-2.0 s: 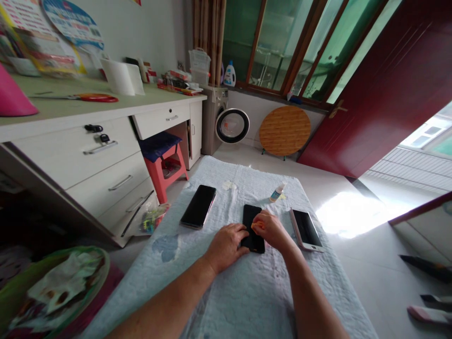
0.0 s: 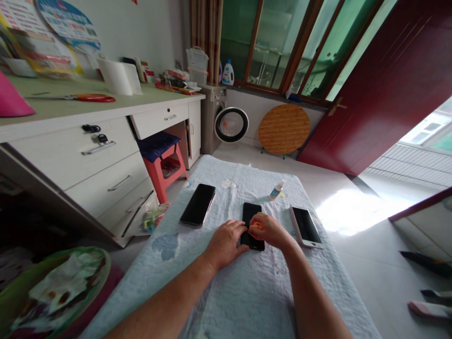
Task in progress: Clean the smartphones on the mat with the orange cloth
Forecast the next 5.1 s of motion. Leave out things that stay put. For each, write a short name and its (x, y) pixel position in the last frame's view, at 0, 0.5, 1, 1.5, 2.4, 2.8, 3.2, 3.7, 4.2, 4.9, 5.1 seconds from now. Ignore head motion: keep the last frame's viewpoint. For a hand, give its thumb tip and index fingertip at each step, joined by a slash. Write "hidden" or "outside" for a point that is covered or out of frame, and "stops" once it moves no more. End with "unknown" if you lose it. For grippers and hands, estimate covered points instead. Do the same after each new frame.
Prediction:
orange cloth: (256, 226) (256, 227) (255, 222) (251, 213) (246, 234) (255, 238) (262, 235) (261, 216) (258, 212) (258, 217) (260, 210)
left hand: (249, 248)/(249, 231) (249, 249)/(250, 232) (249, 249)/(250, 233) (247, 247)/(249, 222) (245, 246)/(247, 216) (246, 247)/(249, 223) (247, 249)/(248, 228) stops
right hand: (252, 229)/(250, 229) (252, 230)/(249, 229) (254, 223)/(252, 222) (251, 214)/(248, 212) (249, 240)/(243, 241) (260, 245)/(253, 247) (268, 241)/(261, 242) (261, 219)/(257, 217) (258, 214)/(254, 212) (257, 219)/(255, 217) (258, 213)/(256, 210)

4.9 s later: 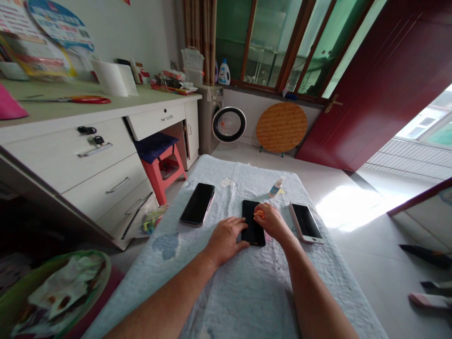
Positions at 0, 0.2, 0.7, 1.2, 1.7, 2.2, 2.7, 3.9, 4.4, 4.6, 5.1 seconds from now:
orange cloth: (258, 215) (259, 208) (250, 199) (237, 200) (251, 199) (259, 203) (260, 225) (251, 207) (254, 232) (254, 215) (247, 199)
right hand: (257, 216)/(255, 214) (258, 210)/(256, 208) (250, 200)/(247, 199) (238, 201)/(234, 201) (252, 200)/(248, 199) (260, 205)/(256, 203) (261, 227)/(256, 225) (252, 209)/(247, 207) (254, 234)/(248, 235) (257, 216)/(251, 214) (249, 199)/(244, 199)

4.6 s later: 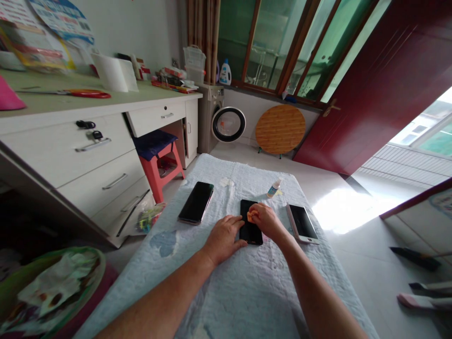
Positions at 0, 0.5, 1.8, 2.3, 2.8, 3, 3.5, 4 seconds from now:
orange cloth: (252, 215) (245, 199) (266, 229) (269, 231) (266, 230) (262, 232) stops
left hand: (247, 244)/(248, 224) (247, 244)/(247, 223) (245, 243)/(241, 223) (241, 229)/(241, 218) (237, 219)/(238, 212) (242, 222)/(245, 211) (244, 239)/(254, 216) (239, 235)/(254, 221)
right hand: (255, 216)/(249, 214) (247, 199)/(242, 199) (268, 235)/(262, 234) (269, 236)/(257, 225) (265, 236)/(255, 229) (261, 236)/(249, 227) (258, 240)/(247, 228) (260, 239)/(254, 234)

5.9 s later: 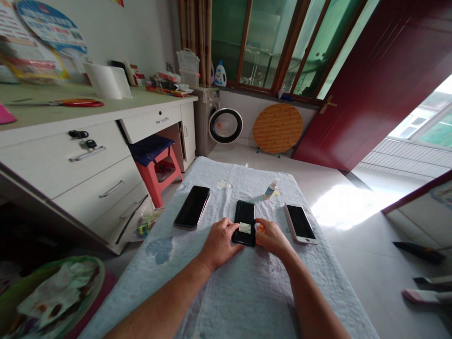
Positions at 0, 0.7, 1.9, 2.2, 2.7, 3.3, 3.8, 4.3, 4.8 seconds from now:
right hand: (258, 232)/(252, 225) (258, 233)/(252, 224) (258, 233)/(252, 224) (258, 233)/(252, 225) (259, 233)/(251, 225) (260, 223)/(259, 216) (261, 221)/(260, 217) (260, 221)/(256, 219) (261, 222)/(257, 215)

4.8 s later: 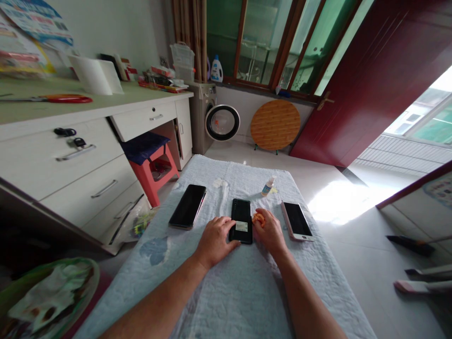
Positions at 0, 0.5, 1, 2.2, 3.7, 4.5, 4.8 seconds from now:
orange cloth: (258, 218) (259, 216) (255, 227) (238, 224) (250, 210) (243, 204) (253, 200)
right hand: (258, 220)/(254, 212) (257, 218)/(254, 215) (255, 230)/(252, 232) (241, 225)/(235, 226) (251, 211)/(246, 210) (244, 206)/(240, 203) (253, 201)/(249, 200)

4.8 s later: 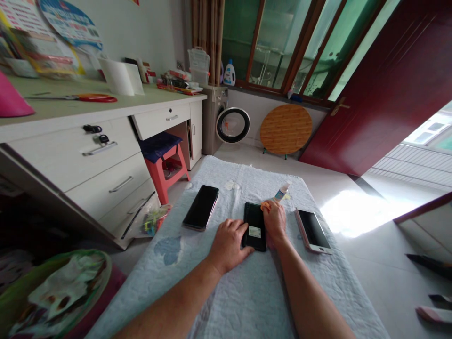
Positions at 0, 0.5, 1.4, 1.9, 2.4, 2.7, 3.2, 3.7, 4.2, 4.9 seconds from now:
orange cloth: (266, 205) (250, 206) (247, 215) (249, 199) (246, 203) (244, 212) (248, 200) (250, 223) (249, 202) (260, 202)
left hand: (253, 250)/(250, 228) (253, 250)/(251, 226) (254, 250)/(250, 230) (255, 250)/(252, 228) (253, 251)/(252, 229) (253, 250)/(252, 229) (254, 251)/(253, 229) (252, 249)/(246, 218) (254, 250)/(253, 226) (254, 251)/(253, 228)
right hand: (266, 207)/(262, 205) (252, 207)/(246, 205) (248, 216)/(243, 216) (250, 200)/(246, 199) (248, 204)/(242, 203) (246, 214)/(240, 213) (250, 201)/(245, 200) (251, 227)/(246, 229) (251, 204)/(247, 203) (261, 204)/(258, 204)

